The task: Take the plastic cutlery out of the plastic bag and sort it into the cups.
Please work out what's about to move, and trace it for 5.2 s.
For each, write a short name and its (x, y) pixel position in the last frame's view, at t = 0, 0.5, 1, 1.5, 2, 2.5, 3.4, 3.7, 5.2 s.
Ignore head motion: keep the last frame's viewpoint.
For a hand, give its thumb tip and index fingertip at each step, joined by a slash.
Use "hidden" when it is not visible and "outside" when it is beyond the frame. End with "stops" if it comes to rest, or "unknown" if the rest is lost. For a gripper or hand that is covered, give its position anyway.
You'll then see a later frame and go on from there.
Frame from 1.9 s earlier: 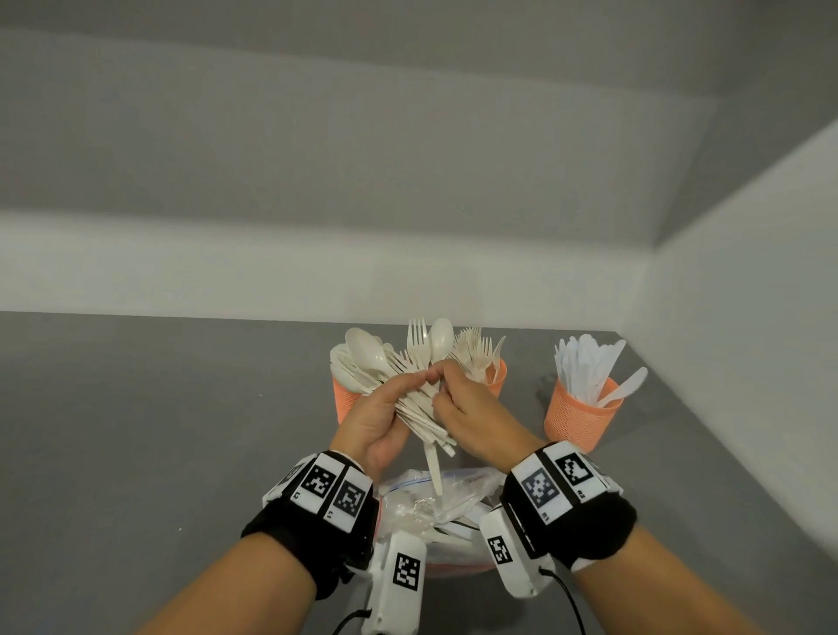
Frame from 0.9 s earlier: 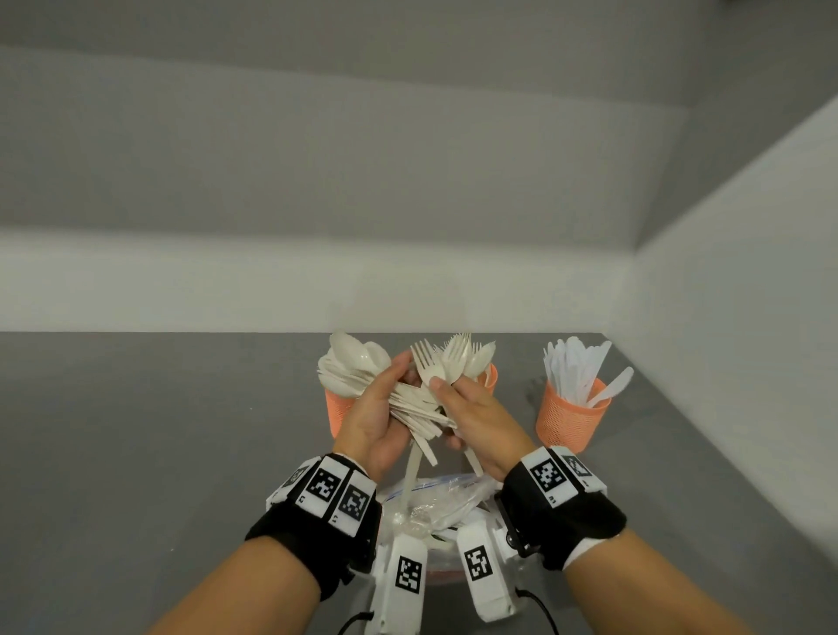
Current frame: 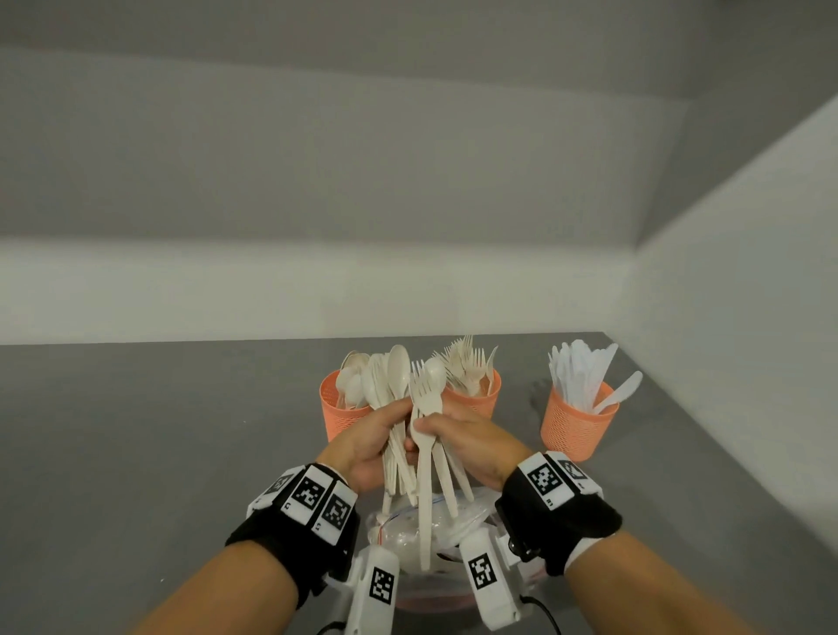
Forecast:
bunch of cream spoons and forks: (392, 412) (357, 383) (377, 371) (386, 380) (401, 389) (402, 385) (387, 389) (382, 388) (440, 350)
small bunch of cream forks: (429, 432) (504, 358) (490, 346) (479, 363) hidden hidden hidden hidden hidden
pair of cream forks: hidden hidden hidden hidden hidden (447, 350) (490, 327) (527, 320) hidden
orange mesh cup of spoons: (343, 412) (343, 412) (343, 412) (343, 412) (343, 412) (343, 412) (343, 412) (343, 412) (358, 423)
left hand: (428, 396)/(433, 418) (385, 364)/(386, 370) (407, 356)/(404, 358) (417, 388)/(416, 368) (432, 407)/(442, 376) (422, 381)/(438, 377) (417, 389)/(412, 387) (404, 373)/(416, 372) (369, 395)/(334, 340)
right hand: (410, 421)/(393, 414) (496, 332)/(488, 329) (470, 339)/(483, 317) (471, 357)/(463, 356) (393, 364)/(400, 368) (465, 326)/(455, 334) (497, 311)/(496, 299) (519, 321)/(523, 288) (417, 324)/(429, 324)

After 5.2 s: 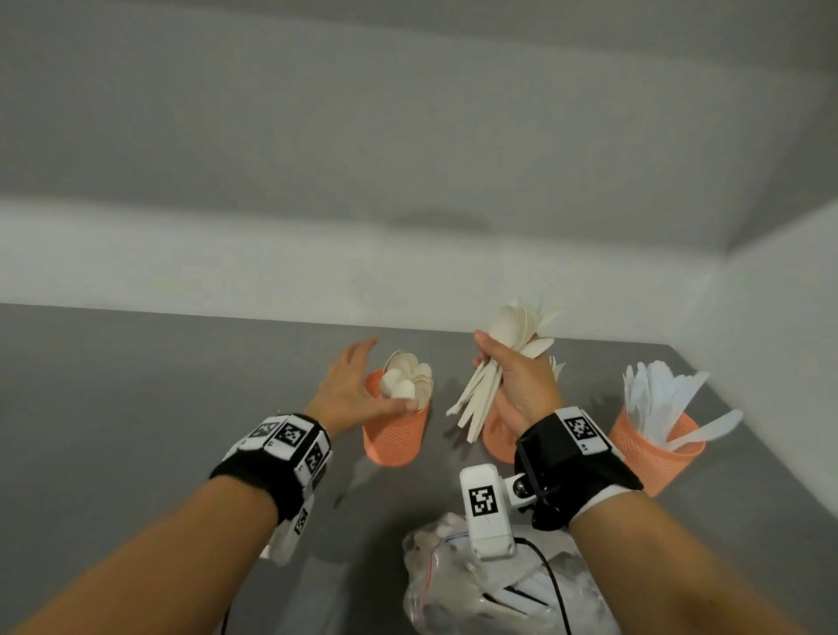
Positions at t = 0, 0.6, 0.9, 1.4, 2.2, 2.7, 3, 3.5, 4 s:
clear zip plastic bag: (498, 583) (498, 583) (498, 583) (498, 583) (488, 543) (486, 557) (499, 562) (520, 565) (504, 573)
bunch of cream spoons and forks: (500, 364) (457, 366) hidden hidden hidden hidden hidden hidden hidden
orange mesh cup of spoons: (395, 427) (401, 450) (400, 451) (394, 443) stops
bunch of mixed plastic cutlery: hidden hidden hidden (500, 601) (482, 562) (491, 571) (509, 573) (595, 542) (672, 507)
left hand: (414, 405)/(378, 337) (402, 384)/(403, 361) (391, 365)/(401, 343) (456, 424)/(456, 431) (429, 526)/(443, 481) (422, 535)/(438, 504) (459, 513)/(487, 504) (491, 493)/(502, 502) (455, 547)/(451, 509)
right hand: (477, 332)/(489, 332) (421, 347)/(451, 336) (437, 344)/(432, 337) (461, 406)/(451, 408) (483, 590)/(496, 543) (486, 591)/(487, 560) (499, 598)/(490, 520) (542, 566)/(535, 509) (596, 461)/(601, 460)

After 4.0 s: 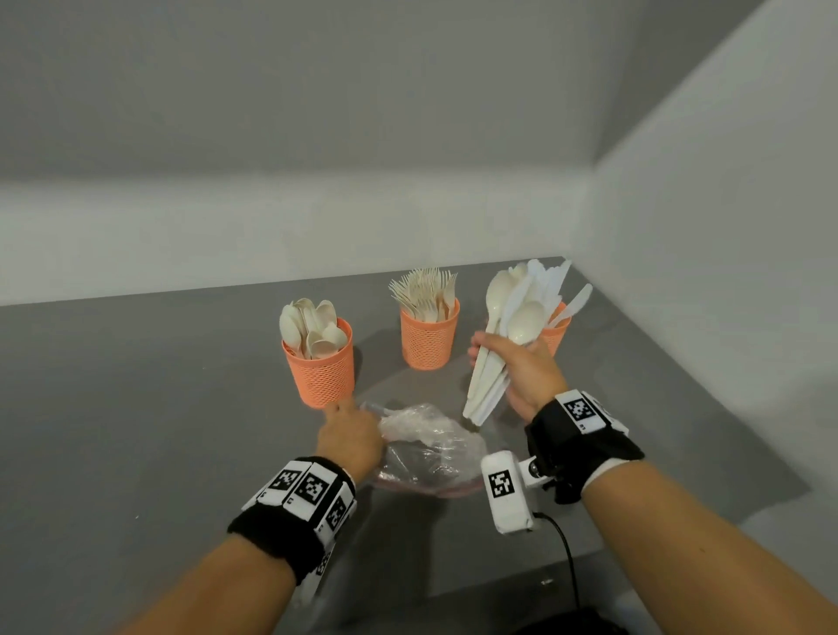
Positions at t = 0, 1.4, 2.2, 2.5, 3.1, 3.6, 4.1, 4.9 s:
bunch of mixed plastic cutlery: (508, 340) (410, 349) (428, 331) (436, 314) (438, 314) (436, 314) (430, 311) (366, 321)
bunch of white plastic knives: hidden (438, 359) (483, 349) (586, 232) (528, 282) hidden hidden hidden
single white plastic knife: hidden (393, 319) (416, 311) (429, 298) (436, 302) (507, 269) (553, 289) hidden
left hand: (381, 437)/(377, 412) (431, 338)/(461, 353) (456, 346)/(469, 334) (462, 314)/(469, 322) (462, 327)/(457, 324) (460, 321)/(454, 331) (456, 325)/(463, 328) (398, 329)/(407, 329)
right hand: (475, 336)/(477, 333) (439, 338)/(429, 355) (478, 322)/(463, 328) (568, 244)/(573, 240) (504, 247)/(507, 238) (532, 225)/(517, 233) (548, 309)/(546, 324) (487, 232)/(483, 239)

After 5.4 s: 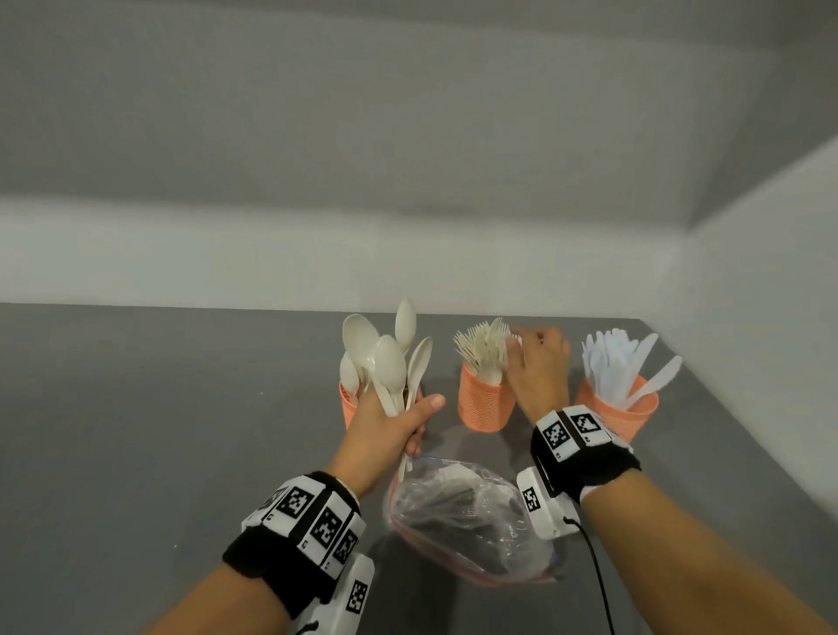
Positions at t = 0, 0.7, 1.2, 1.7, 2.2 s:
orange mesh cup of spoons: (359, 411) (380, 421) (391, 432) stops
bunch of mixed plastic cutlery: (393, 380) (488, 345) (433, 318) (433, 326) (389, 354)
left hand: (438, 395)/(422, 409) (408, 390)/(372, 329) (389, 386)/(376, 347) (390, 385)/(375, 352) (378, 369)/(376, 335)
right hand: (513, 342)/(510, 339) (468, 320)/(474, 314) (408, 299)/(411, 300) (404, 307)/(409, 323) (390, 311)/(395, 295)

